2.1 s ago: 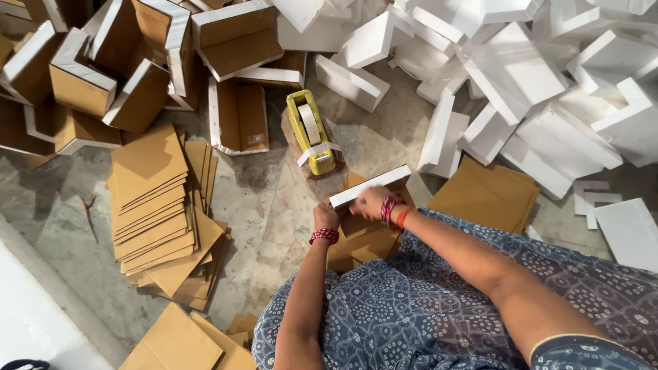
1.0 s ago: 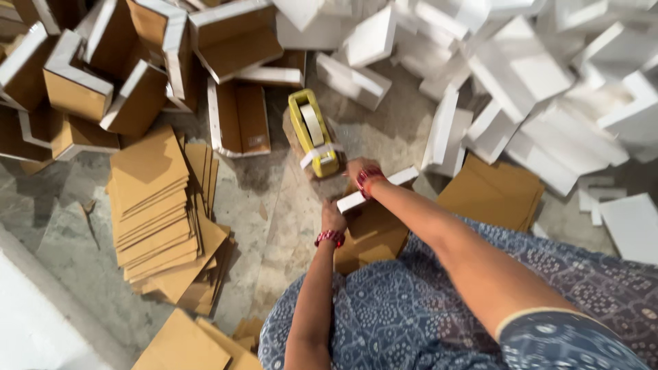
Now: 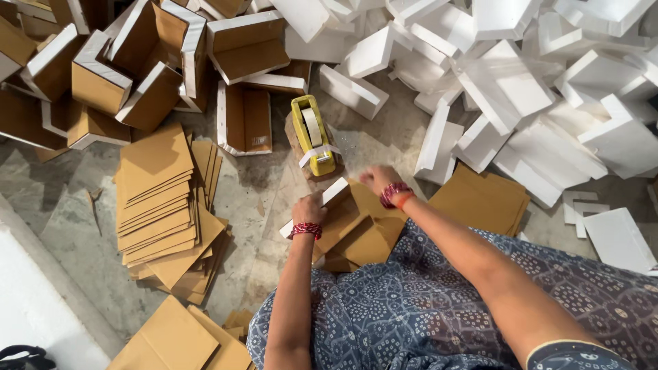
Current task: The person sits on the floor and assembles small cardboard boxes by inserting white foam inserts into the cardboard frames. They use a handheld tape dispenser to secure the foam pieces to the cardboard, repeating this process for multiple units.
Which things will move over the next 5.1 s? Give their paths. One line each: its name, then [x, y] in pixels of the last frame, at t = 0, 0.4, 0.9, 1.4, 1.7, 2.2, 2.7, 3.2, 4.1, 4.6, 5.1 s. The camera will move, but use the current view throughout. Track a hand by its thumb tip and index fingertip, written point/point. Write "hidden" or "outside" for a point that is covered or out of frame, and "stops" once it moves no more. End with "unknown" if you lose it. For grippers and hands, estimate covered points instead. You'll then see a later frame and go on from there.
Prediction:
cardboard-covered foam corner piece: [327, 216] [326, 214] [326, 216] [328, 213] [327, 212] [331, 215] [333, 216] [364, 204] [375, 200] [371, 201] [377, 202]
left hand: [322, 206]/[321, 196] [323, 205]/[326, 189] [327, 206]/[331, 190] [327, 208]/[331, 191] [327, 208]/[331, 191] [334, 206]/[336, 190] [320, 208]/[322, 194] [342, 203]/[334, 189] [343, 209]/[341, 190] [343, 205]/[336, 195] [342, 205]/[336, 197]
right hand: [358, 186]/[362, 184] [321, 155]/[328, 156] [353, 209]/[354, 209] [359, 177]/[359, 181] [331, 166]/[331, 170] [357, 190]/[360, 187] [353, 191]/[344, 184] [326, 147]/[331, 142] [351, 215]/[349, 217] [352, 207]/[358, 210] [332, 180]/[336, 181]

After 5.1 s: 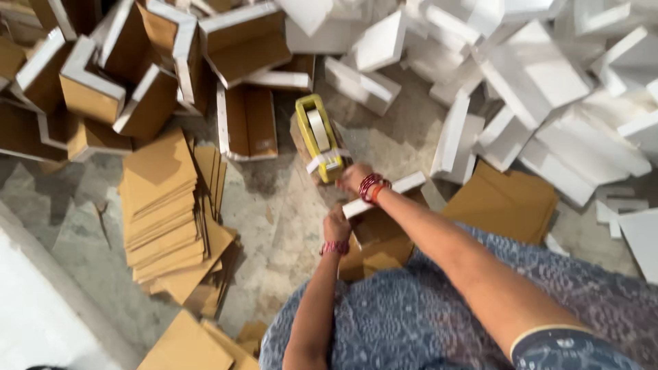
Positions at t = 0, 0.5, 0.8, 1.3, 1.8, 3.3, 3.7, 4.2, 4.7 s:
white L-shaped foam piece: [456, 139] [456, 139] [456, 139] [456, 139] [448, 127] [363, 240] [357, 229] [359, 225] [367, 224]
larger creased cardboard sheet: hidden hidden [385, 233] [385, 233] [385, 233] [341, 213] [336, 213] [380, 207] [389, 209]
smaller brown cardboard sheet: [501, 202] [501, 202] [501, 202] [501, 202] [501, 202] [501, 202] [501, 202] [501, 202] [490, 194]
left hand: [350, 211]/[343, 203] [361, 211]/[351, 199] [364, 215]/[350, 203] [329, 228]/[325, 207] [350, 225]/[336, 203] [321, 222]/[314, 209] [320, 220]/[317, 207] [336, 220]/[334, 206] [339, 220]/[334, 208]
right hand: [338, 184]/[342, 184] [347, 186]/[356, 182] [379, 193]/[377, 182] [361, 89]/[353, 76] [426, 146]/[449, 125] [375, 217]/[363, 218] [363, 200]/[347, 182] [352, 203]/[344, 197] [460, 211]/[479, 181]

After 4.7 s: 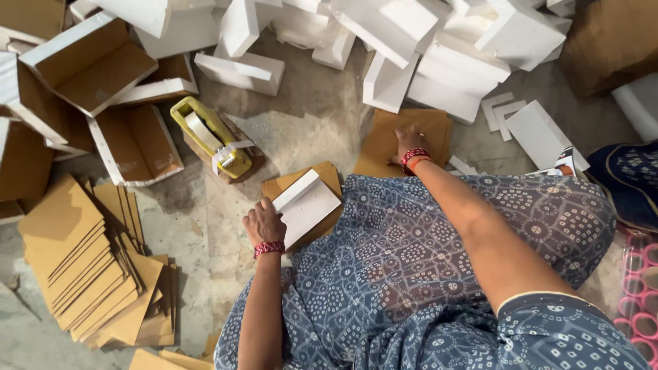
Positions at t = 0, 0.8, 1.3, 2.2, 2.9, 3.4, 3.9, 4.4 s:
white L-shaped foam piece: [302, 209] [294, 204] [290, 198] [282, 192] [255, 211] [255, 212] [260, 211] [254, 212]
larger creased cardboard sheet: [298, 195] [284, 203] [272, 194] [263, 191] hidden hidden hidden hidden
smaller brown cardboard sheet: [403, 142] [306, 220] [304, 213] [300, 205] [277, 218] [275, 220] [282, 219] [276, 219]
right hand: [388, 164]/[396, 130] [297, 209]/[299, 208] [295, 201]/[289, 198] [294, 177]/[281, 179] [239, 148]/[249, 145] [297, 201]/[300, 201] [297, 187]/[298, 188] [252, 170]/[258, 173]

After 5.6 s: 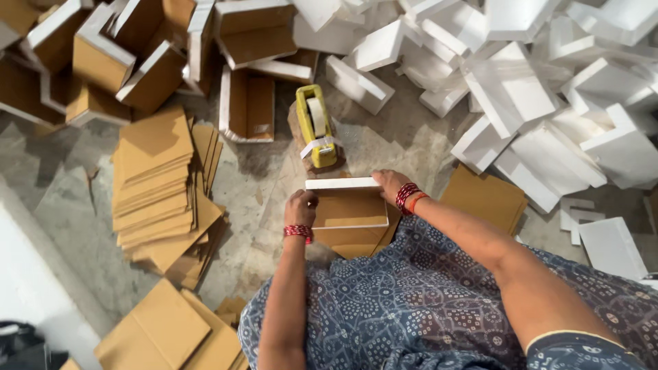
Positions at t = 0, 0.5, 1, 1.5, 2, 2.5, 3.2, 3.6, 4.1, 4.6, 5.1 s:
white L-shaped foam piece: [345, 187] [353, 186] [371, 188] [376, 190] [373, 186] [375, 182] [378, 191] [348, 194] [321, 197] [326, 198] [327, 200]
smaller brown cardboard sheet: [349, 208] [360, 205] [372, 209] [383, 206] [373, 207] [370, 205] [375, 215] [355, 196] [337, 210] stops
left hand: [313, 203]/[313, 199] [334, 199]/[328, 183] [348, 202]/[341, 188] [348, 209]/[345, 191] [341, 200]/[341, 191] [347, 195]/[333, 191] [351, 205]/[339, 198] [340, 187]/[328, 175] [330, 198]/[330, 183] [335, 197]/[340, 183] [337, 200]/[342, 184]
right hand: [383, 192]/[375, 179] [382, 182]/[371, 165] [341, 170]/[346, 171] [352, 211]/[349, 210] [341, 169]/[345, 168] [340, 183]/[345, 182] [370, 193]/[364, 190] [361, 189]/[369, 187] [330, 140]/[336, 145] [364, 204]/[365, 206] [357, 199]/[364, 196]

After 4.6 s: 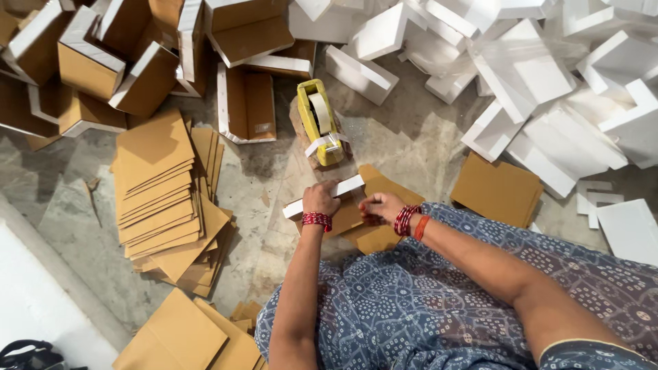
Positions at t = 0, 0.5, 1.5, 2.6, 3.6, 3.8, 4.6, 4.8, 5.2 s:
white L-shaped foam piece: [325, 198] [326, 200] [326, 201] [371, 177] [374, 181] [376, 185] [378, 177] [382, 179] [384, 182]
smaller brown cardboard sheet: [337, 213] [340, 214] [340, 216] [368, 201] [382, 199] [379, 204] [378, 200] [381, 203] [386, 205]
left hand: [334, 198]/[338, 183] [336, 201]/[341, 183] [342, 203]/[338, 190] [348, 195]/[340, 179] [349, 198]/[345, 182] [351, 201]/[345, 188] [357, 193]/[343, 181] [362, 199]/[351, 184] [358, 209]/[349, 194]
right hand: [365, 203]/[365, 204] [357, 197]/[364, 194] [351, 183]/[355, 178] [318, 136]/[327, 135] [355, 205]/[353, 204] [361, 203]/[362, 206] [348, 176]/[354, 177] [349, 173]/[353, 173] [379, 190]/[377, 178]

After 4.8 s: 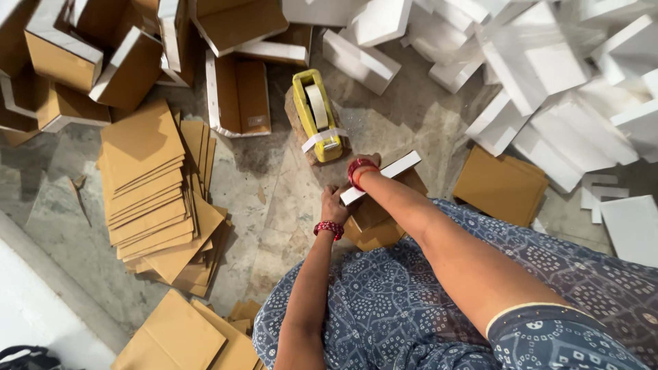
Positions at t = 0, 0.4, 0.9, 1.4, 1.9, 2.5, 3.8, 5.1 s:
white L-shaped foam piece: [497, 123] [497, 123] [497, 123] [497, 123] [480, 113] [472, 112] [475, 113] [361, 223]
larger creased cardboard sheet: [374, 226] [374, 226] [374, 226] [374, 226] [381, 197] [348, 218] [346, 194] [341, 195]
left hand: [361, 201]/[349, 186] [356, 211]/[347, 195] [309, 214]/[305, 199] [328, 218]/[320, 197] [332, 211]/[325, 195] [315, 229]/[312, 219] [322, 215]/[307, 220] [316, 214]/[296, 186]
right hand: [346, 173]/[351, 173] [378, 191]/[376, 179] [377, 94]/[369, 82] [491, 156]/[497, 141] [473, 107]/[464, 102] [444, 125]/[436, 112] [389, 148]/[383, 144] [381, 198]/[371, 195]

